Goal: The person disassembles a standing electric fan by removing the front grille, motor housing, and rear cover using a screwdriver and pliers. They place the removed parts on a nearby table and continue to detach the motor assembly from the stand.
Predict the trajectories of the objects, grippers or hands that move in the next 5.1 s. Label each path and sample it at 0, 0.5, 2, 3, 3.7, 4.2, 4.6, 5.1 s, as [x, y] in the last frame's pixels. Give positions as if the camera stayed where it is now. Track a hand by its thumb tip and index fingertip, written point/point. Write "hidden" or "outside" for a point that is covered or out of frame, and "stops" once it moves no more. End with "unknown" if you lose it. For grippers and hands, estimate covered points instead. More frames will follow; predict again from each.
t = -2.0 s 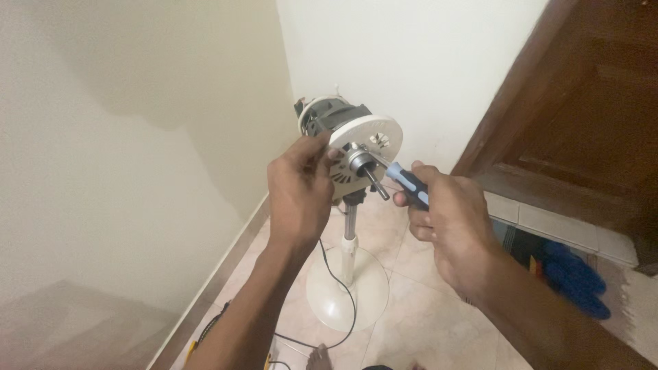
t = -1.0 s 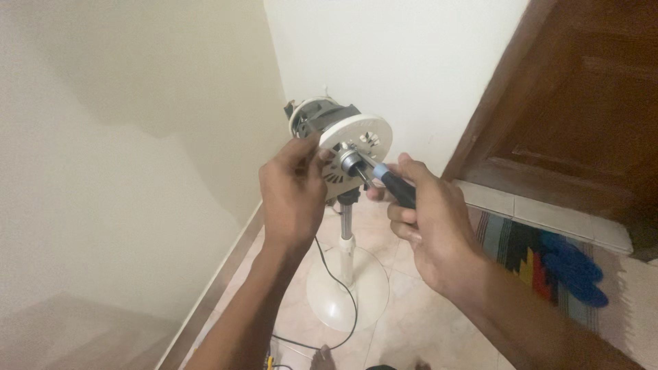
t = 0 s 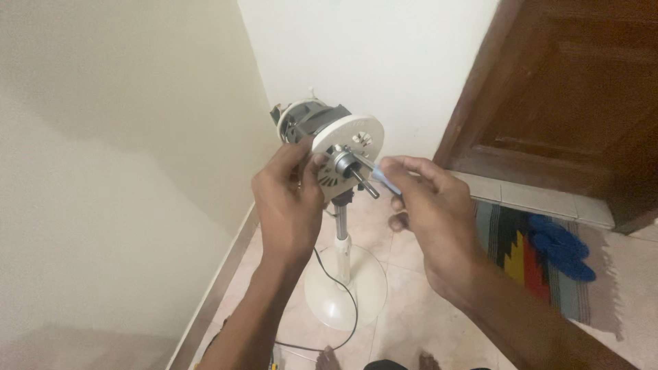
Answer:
blue and black screwdriver: [383, 179] [387, 178] [376, 177] [371, 195] [388, 199] [396, 194] [387, 188] [386, 179]
left hand: [318, 154]/[315, 136] [319, 158]/[318, 141] [326, 163]/[316, 159] [342, 149]/[332, 157] [326, 151]/[325, 156] [322, 153]/[323, 160] [324, 171]/[332, 168] [334, 159]/[331, 176]
right hand: [394, 172]/[384, 174] [401, 162]/[383, 190] [383, 174]/[379, 194] [361, 205]/[362, 190] [382, 211]/[384, 201] [393, 202]/[392, 190] [389, 195]/[388, 187] [394, 187]/[390, 178]

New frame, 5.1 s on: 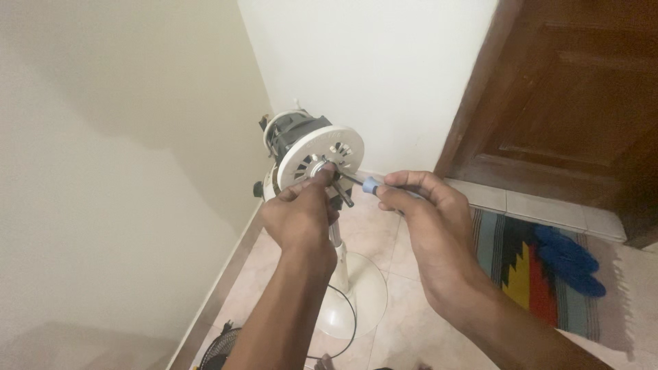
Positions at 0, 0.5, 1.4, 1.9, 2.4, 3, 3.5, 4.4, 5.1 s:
blue and black screwdriver: [376, 188] [370, 190] [360, 182] [370, 192] [355, 219] [343, 210] [346, 211] [349, 208] [351, 207]
left hand: [328, 169]/[325, 185] [324, 158]/[319, 178] [318, 165]/[326, 164] [291, 188]/[314, 202] [325, 196]/[336, 196] [320, 181]/[334, 179] [327, 183]/[330, 178] [330, 178]/[330, 180] [302, 178]/[295, 171]
right hand: [383, 195]/[380, 187] [378, 195]/[374, 188] [380, 174]/[368, 182] [394, 182]/[376, 189] [365, 210]/[357, 218] [363, 222]/[350, 241] [372, 214]/[350, 241] [382, 219]/[345, 236] [381, 213]/[361, 226]

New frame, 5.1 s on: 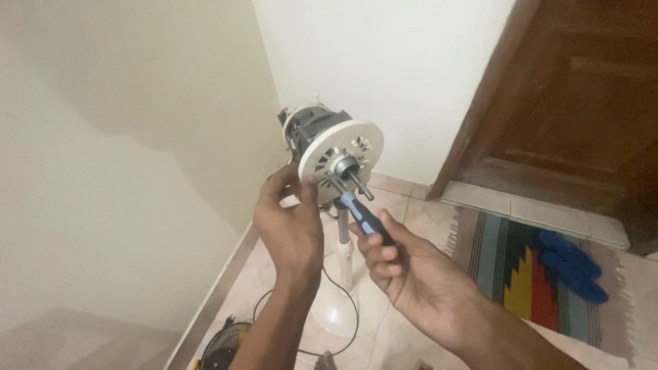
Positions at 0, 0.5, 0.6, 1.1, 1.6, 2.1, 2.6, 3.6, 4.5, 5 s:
left hand: [309, 177]/[301, 170] [314, 185]/[294, 188] [327, 193]/[334, 213] [348, 189]/[356, 216] [351, 187]/[356, 207] [346, 188]/[354, 203] [347, 187]/[351, 197] [352, 193]/[352, 192] [357, 191]/[357, 195] [345, 187]/[349, 194]
right hand: [388, 216]/[366, 228] [364, 234]/[357, 225] [360, 235]/[371, 215] [382, 210]/[364, 238] [351, 235]/[359, 217] [380, 205]/[361, 231] [355, 226]/[362, 215] [370, 216]/[373, 224] [359, 231]/[377, 219] [367, 223]/[378, 226]

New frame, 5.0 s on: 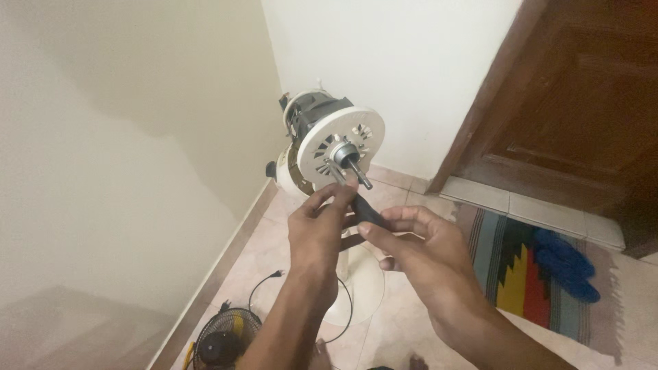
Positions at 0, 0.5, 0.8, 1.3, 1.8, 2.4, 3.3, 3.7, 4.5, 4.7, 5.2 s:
blue and black screwdriver: [359, 203] [356, 204] [356, 206] [358, 208] [353, 212] [352, 207] [400, 200] [389, 188] stops
left hand: [346, 188]/[350, 195] [342, 192]/[352, 197] [342, 192]/[351, 196] [344, 191]/[353, 196] [342, 194]/[359, 193] [336, 186]/[349, 183] [330, 191]/[344, 184] [349, 172]/[367, 174] [380, 175]/[375, 176] [380, 175]/[377, 174] [375, 177]/[382, 179]
right hand: [367, 224]/[377, 228] [366, 221]/[369, 227] [383, 206]/[373, 219] [375, 207]/[354, 225] [377, 216]/[356, 232] [366, 215]/[358, 229] [416, 209]/[405, 222] [406, 194]/[398, 207] [417, 197]/[394, 211] [393, 219]/[399, 204] [403, 194]/[398, 201]

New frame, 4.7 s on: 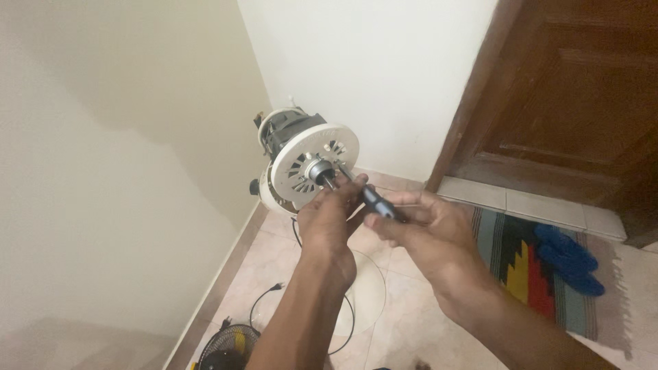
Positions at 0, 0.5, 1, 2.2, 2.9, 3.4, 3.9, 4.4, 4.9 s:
right hand: [371, 224]/[378, 208] [378, 198]/[376, 204] [370, 199]/[381, 205] [387, 198]/[378, 207] [392, 194]/[384, 215] [386, 194]/[379, 211] [385, 198]/[386, 201] [379, 195]/[385, 205] [388, 193]/[372, 209]

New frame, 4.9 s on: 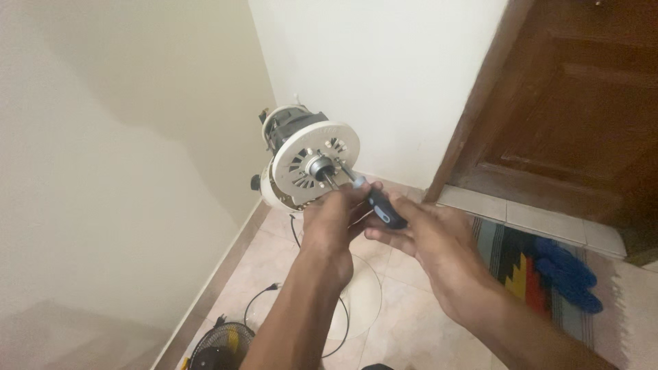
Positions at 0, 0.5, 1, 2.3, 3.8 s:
blue and black screwdriver: [371, 194] [367, 193] [363, 206] [360, 145] [364, 153]
left hand: [361, 189]/[365, 186] [360, 179]/[362, 184] [340, 187]/[355, 194] [283, 179]/[282, 181] [287, 177]/[290, 196]
right hand: [398, 197]/[381, 212] [380, 202]/[379, 204] [388, 202]/[381, 219] [346, 157]/[341, 162] [346, 155]/[339, 160]

